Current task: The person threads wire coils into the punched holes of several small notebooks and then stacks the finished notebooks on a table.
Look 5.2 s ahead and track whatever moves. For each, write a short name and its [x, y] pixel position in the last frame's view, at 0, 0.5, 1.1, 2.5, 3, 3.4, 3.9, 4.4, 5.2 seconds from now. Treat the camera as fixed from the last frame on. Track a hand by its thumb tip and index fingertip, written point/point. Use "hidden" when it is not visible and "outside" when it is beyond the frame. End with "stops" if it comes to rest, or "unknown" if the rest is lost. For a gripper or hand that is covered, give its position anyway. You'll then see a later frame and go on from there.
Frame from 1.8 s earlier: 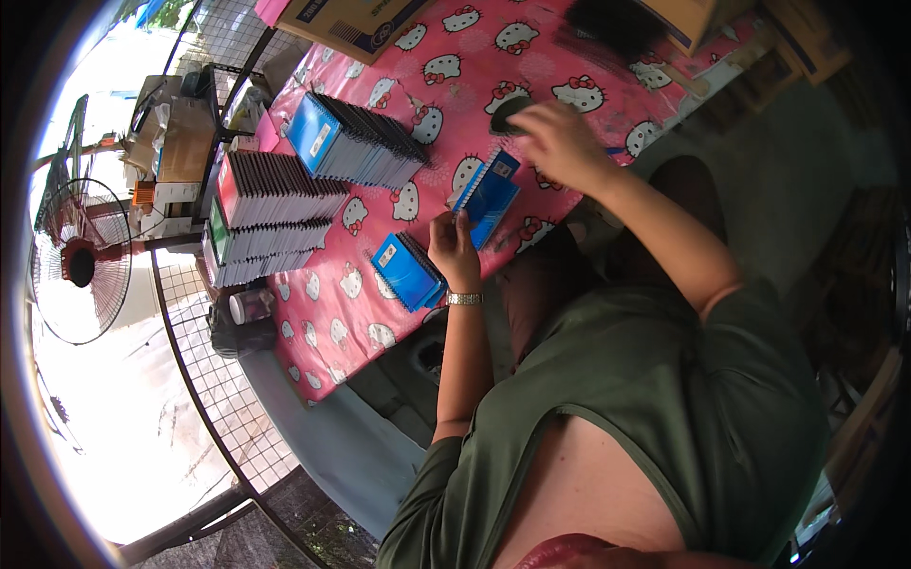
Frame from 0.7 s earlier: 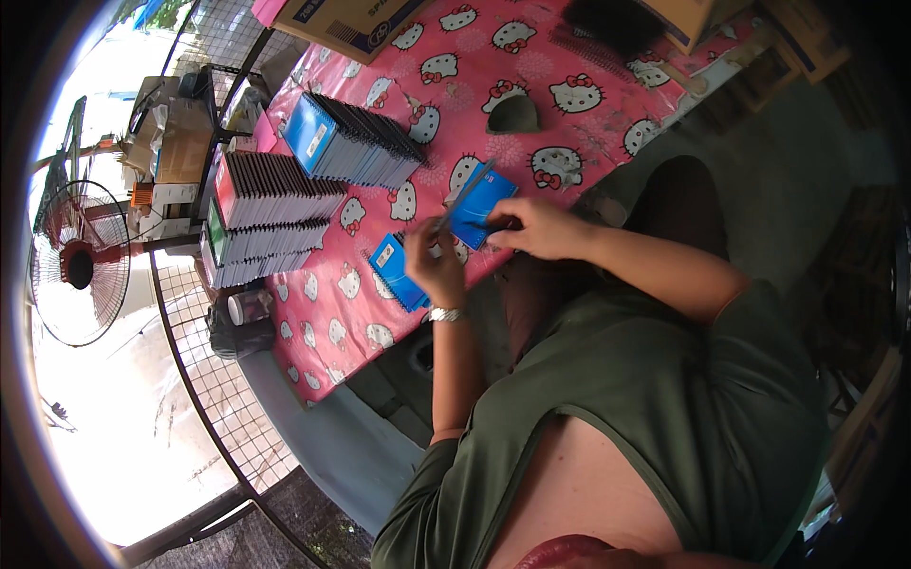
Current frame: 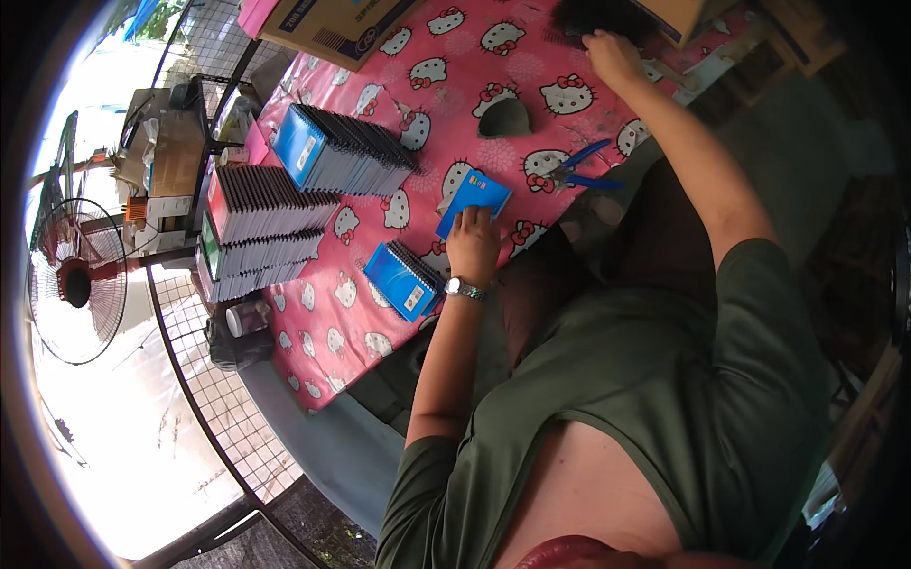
blue-handled pliers: [575, 171] [575, 171] [575, 171] [575, 171] [575, 171] [575, 171] [565, 177] [490, 235] [580, 158]
dark green rubber pad: [504, 118] [504, 118] [504, 118] [487, 208] [469, 200] [458, 204] [518, 104] stops
small blue notebook: [474, 203] [484, 203] [485, 195] [481, 216] [473, 213] [475, 213] [472, 197] [469, 188] [395, 284]
black wire coil: hidden [471, 189] [467, 192] [485, 218] [476, 211] [477, 213] [463, 190] [470, 184] [438, 230]
left hand: [494, 224]/[490, 209] [456, 207]/[453, 192] [485, 206]/[473, 188] [478, 223]/[463, 208] [452, 223]/[443, 211] [452, 223]/[444, 212] [446, 219]/[442, 214] [458, 227]/[453, 219] [444, 252]/[425, 243]
right hand: [589, 47]/[587, 39] [499, 181]/[480, 173] [498, 185]/[479, 169] [511, 198]/[491, 199] [485, 199]/[470, 200] [483, 206]/[464, 206] [571, 179]/[565, 141] [499, 251]/[493, 222] [587, 56]/[588, 41]

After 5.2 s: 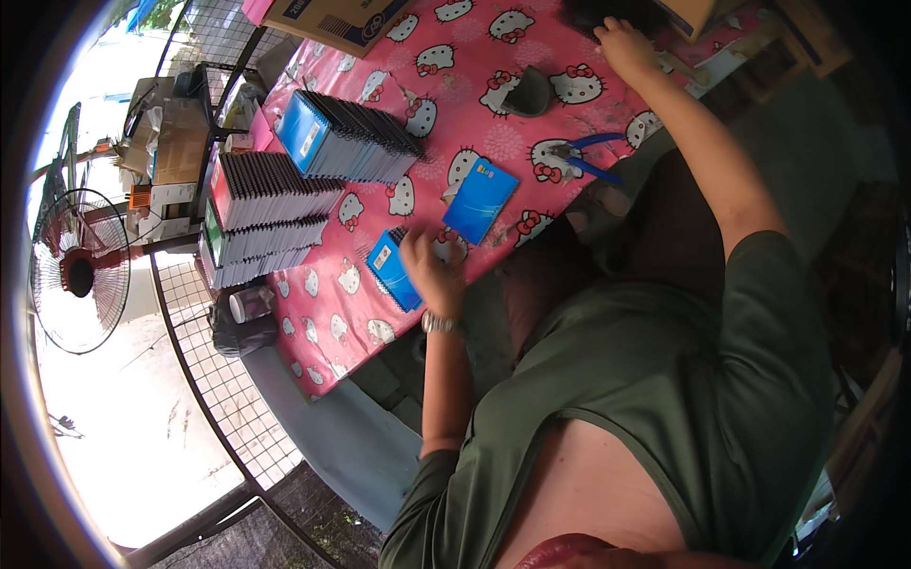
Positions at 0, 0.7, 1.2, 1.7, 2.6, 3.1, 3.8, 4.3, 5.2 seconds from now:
dark green rubber pad: [528, 92] [528, 92] [528, 92] [528, 92] [528, 92] [528, 92] [509, 214] [517, 201] [483, 207]
small blue notebook: [480, 201] [507, 207] [506, 202] [514, 211] [508, 215] [512, 215] [491, 225] [495, 223] [485, 223]
black wire coil: [444, 215] [414, 256] stops
black wire coil: hidden hidden [530, 174] [515, 204] [503, 212] [502, 215] [501, 220] [501, 223] [493, 224]
left hand: [452, 237]/[432, 228] [495, 227]/[493, 210] [501, 210]/[488, 199] [496, 220]/[490, 207] [495, 220]/[490, 207] [502, 223]/[493, 207] [498, 232]/[486, 214] [502, 233]/[485, 215] [470, 233]/[461, 221]
right hand: [603, 45]/[604, 31] [582, 43]/[589, 40] [543, 171]/[532, 155] [532, 200]/[522, 191] [526, 206]/[510, 207] [509, 213]/[498, 193] [526, 211]/[516, 204] [541, 213]/[520, 207] [518, 205]/[491, 205]

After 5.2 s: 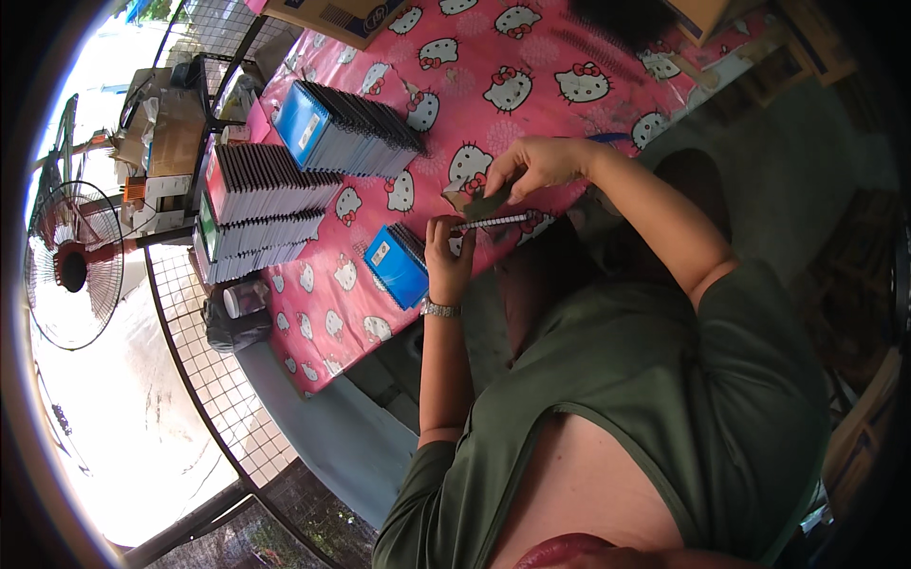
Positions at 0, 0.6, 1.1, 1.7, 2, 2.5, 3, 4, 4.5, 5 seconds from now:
blue-handled pliers: [604, 138] [604, 138] [561, 203] [492, 238] [511, 230] [544, 166] stops
dark green rubber pad: [485, 205] [500, 134] [565, 80] stops
small blue notebook: [490, 222] [486, 217] [488, 189] [482, 184] [439, 206] [405, 253] [503, 203] [524, 83] [282, 111] [293, 102]
short pile of blue notebooks: [407, 266] [407, 266] [407, 266] [407, 266] [407, 266] [418, 259] [494, 191] [508, 70] [297, 125] [313, 113]
black wire coil: [492, 222] [489, 214] [478, 185] [475, 178] [442, 200] [423, 244] [464, 209] [479, 100] [343, 109] [268, 126]
left hand: [469, 231]/[460, 218] [466, 227]/[456, 218] [463, 223]/[457, 212] [463, 228]/[457, 217] [414, 240]/[407, 224] [377, 266]/[371, 259] [469, 214]/[458, 163] [490, 92]/[487, 60] [258, 117]/[271, 120] [303, 144]/[330, 127]
right hand: [519, 203]/[491, 203] [531, 155]/[504, 148] [568, 211]/[566, 175] [508, 254]/[504, 224] [521, 237]/[516, 208] [417, 254]/[430, 240] [502, 211]/[497, 185] [529, 97]/[540, 15] [269, 106]/[302, 78] [357, 68]/[369, 89]

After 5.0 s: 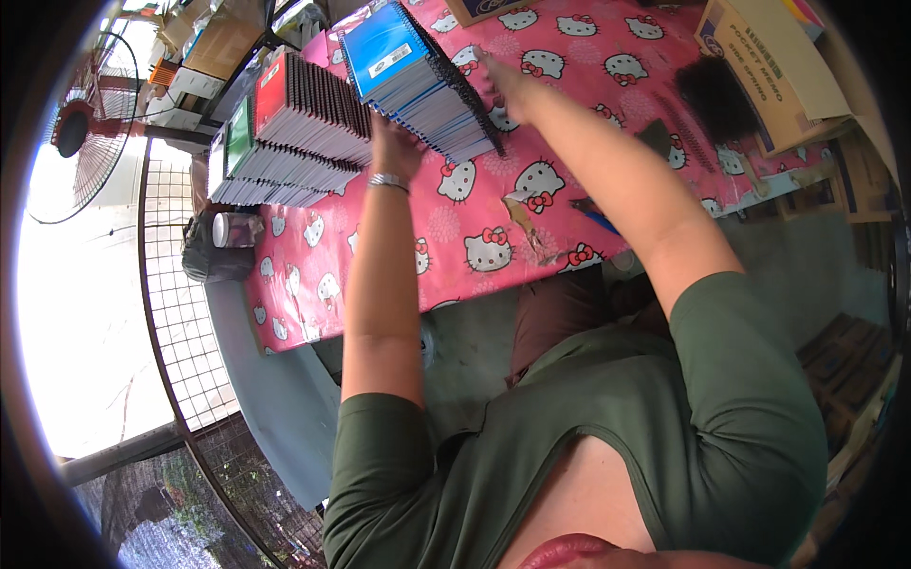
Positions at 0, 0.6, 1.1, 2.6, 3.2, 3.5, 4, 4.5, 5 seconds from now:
blue-handled pliers: [596, 215] [596, 215] [596, 215] [392, 257] [408, 249] [366, 241] [405, 248] [406, 246] [406, 257]
small blue notebook: [384, 50] [347, 169] [341, 231] stops
short pile of blue notebooks: [400, 70] [373, 177] [376, 234] stops
tall stack of blue notebooks: [434, 108] [408, 188] [397, 234] stops
black wire coil: [349, 63] [319, 177] [367, 225] stops
left hand: [378, 96]/[408, 91] [381, 220]/[405, 204] [358, 283]/[368, 272] [375, 286]/[378, 288] [367, 295]/[380, 299] [338, 300]/[363, 299] [383, 289]/[382, 300] [383, 291]/[381, 294] [373, 299]/[384, 293]
right hand: [471, 47]/[465, 71] [446, 197]/[463, 193] [486, 244]/[492, 201] [414, 233]/[400, 218] [430, 217]/[412, 208] [399, 235]/[369, 229] [426, 218]/[413, 212] [415, 220]/[414, 213] [430, 250]/[431, 235]

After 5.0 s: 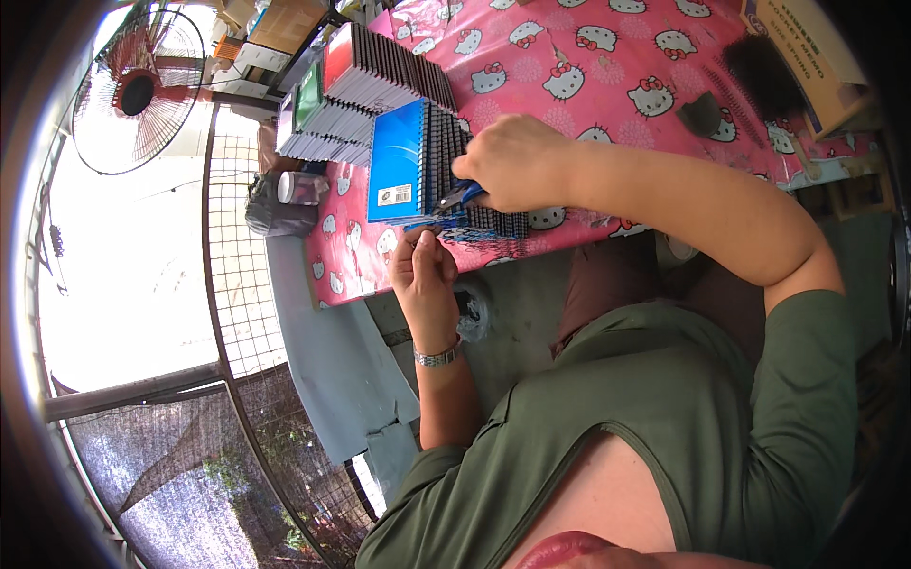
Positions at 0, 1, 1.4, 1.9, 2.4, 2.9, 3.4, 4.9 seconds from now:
blue-handled pliers: [457, 198] [458, 206] [463, 210] [473, 201] [475, 207] [474, 208] [478, 217] [487, 218]
left hand: [423, 236]/[434, 232] [429, 235]/[434, 231] [446, 234]/[445, 231] [457, 230]/[453, 233] [466, 234]/[455, 239] [460, 238]/[455, 238] [456, 244]/[457, 241] [471, 244]/[469, 243]
right hand: [480, 191]/[482, 179] [485, 178]/[490, 174] [487, 179]/[494, 176] [490, 174]/[498, 170] [497, 179]/[499, 175] [499, 184]/[501, 178] [497, 191]/[498, 183] [503, 196]/[506, 189]

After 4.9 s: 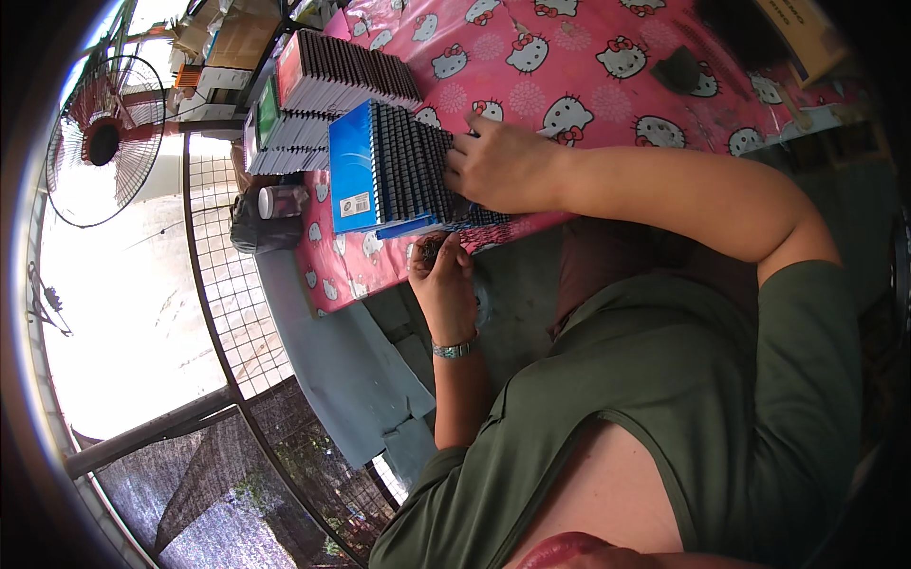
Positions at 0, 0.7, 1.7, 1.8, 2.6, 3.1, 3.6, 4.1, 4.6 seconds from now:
blue-handled pliers: [460, 209] [463, 213] [474, 212] [476, 213] [484, 206] [488, 208] [493, 206] stops
left hand: [450, 237]/[447, 236] [456, 236]/[444, 234] [468, 235]/[456, 235] [465, 236]/[455, 237] [469, 235]/[460, 237] [471, 236]/[462, 238] [477, 238]/[471, 237] [480, 236]/[473, 237] [485, 236]/[478, 235]
right hand: [475, 183]/[477, 175] [494, 189]/[495, 183] [498, 191]/[502, 186] [502, 191]/[505, 187] [497, 185]/[494, 179] [499, 185]/[500, 178] [505, 183]/[506, 177] [508, 187]/[510, 181] [510, 194]/[512, 188]

